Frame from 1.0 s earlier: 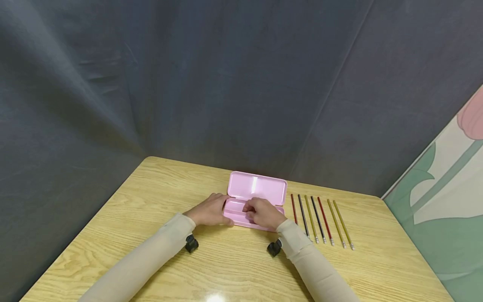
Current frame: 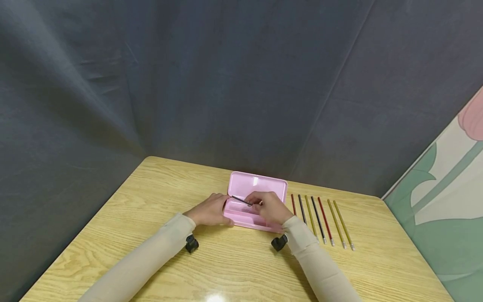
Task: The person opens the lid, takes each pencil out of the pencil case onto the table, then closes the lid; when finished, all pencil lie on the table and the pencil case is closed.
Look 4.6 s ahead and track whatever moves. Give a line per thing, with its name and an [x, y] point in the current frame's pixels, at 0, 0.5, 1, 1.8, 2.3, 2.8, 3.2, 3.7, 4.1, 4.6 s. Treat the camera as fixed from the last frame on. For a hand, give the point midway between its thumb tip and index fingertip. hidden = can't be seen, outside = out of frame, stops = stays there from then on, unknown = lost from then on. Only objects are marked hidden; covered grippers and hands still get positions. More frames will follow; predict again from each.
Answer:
black pencil: [254, 206] [269, 197] [287, 192] [320, 190] [349, 199] [357, 217] [356, 222] [352, 225] stops
right hand: [255, 205] [267, 190] [285, 184] [320, 181] [350, 188] [358, 206] [357, 214] [354, 217] [353, 216] [353, 201]

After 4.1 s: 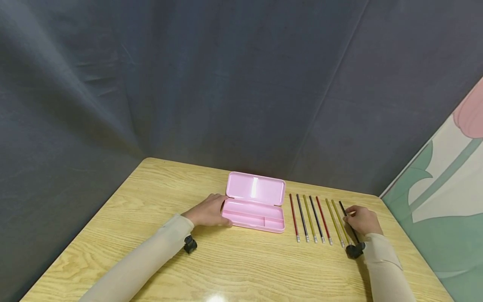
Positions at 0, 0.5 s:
right hand: [352, 214] [351, 200]

